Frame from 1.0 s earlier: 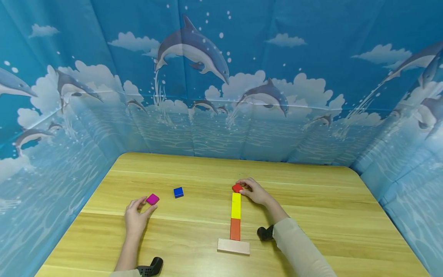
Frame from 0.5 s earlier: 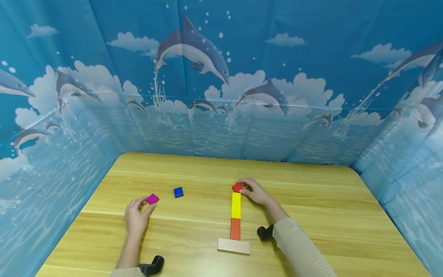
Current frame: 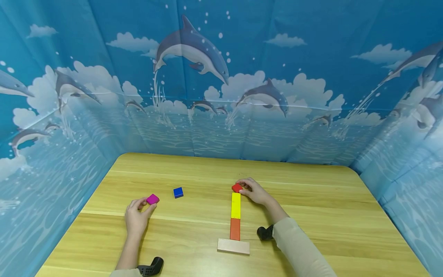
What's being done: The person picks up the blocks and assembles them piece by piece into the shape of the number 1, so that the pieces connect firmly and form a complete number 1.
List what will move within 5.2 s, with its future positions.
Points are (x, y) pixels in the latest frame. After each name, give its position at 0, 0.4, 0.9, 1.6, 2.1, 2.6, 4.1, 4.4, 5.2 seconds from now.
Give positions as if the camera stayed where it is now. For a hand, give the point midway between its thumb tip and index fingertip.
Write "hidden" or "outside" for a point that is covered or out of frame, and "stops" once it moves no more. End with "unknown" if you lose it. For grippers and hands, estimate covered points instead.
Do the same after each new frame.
magenta square block: (153, 199) (156, 198) (169, 189) (189, 185) (198, 186) (211, 186) (228, 188) stops
left hand: (158, 201) (161, 199) (175, 192) (194, 187) (203, 188) (217, 188) (235, 190) stops

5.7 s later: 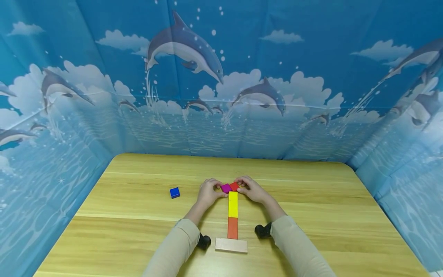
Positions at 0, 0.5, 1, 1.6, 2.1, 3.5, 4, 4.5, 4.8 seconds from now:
left hand: (232, 190) (232, 189) (227, 185) (212, 186) (194, 188) (181, 193) stops

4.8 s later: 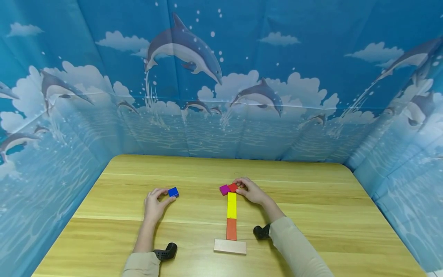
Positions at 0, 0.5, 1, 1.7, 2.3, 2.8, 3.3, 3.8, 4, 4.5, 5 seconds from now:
blue square block: (173, 192) (183, 189) (198, 189) (209, 190) (215, 193) (217, 193) stops
left hand: (179, 193) (189, 190) (204, 190) (214, 192) (221, 194) stops

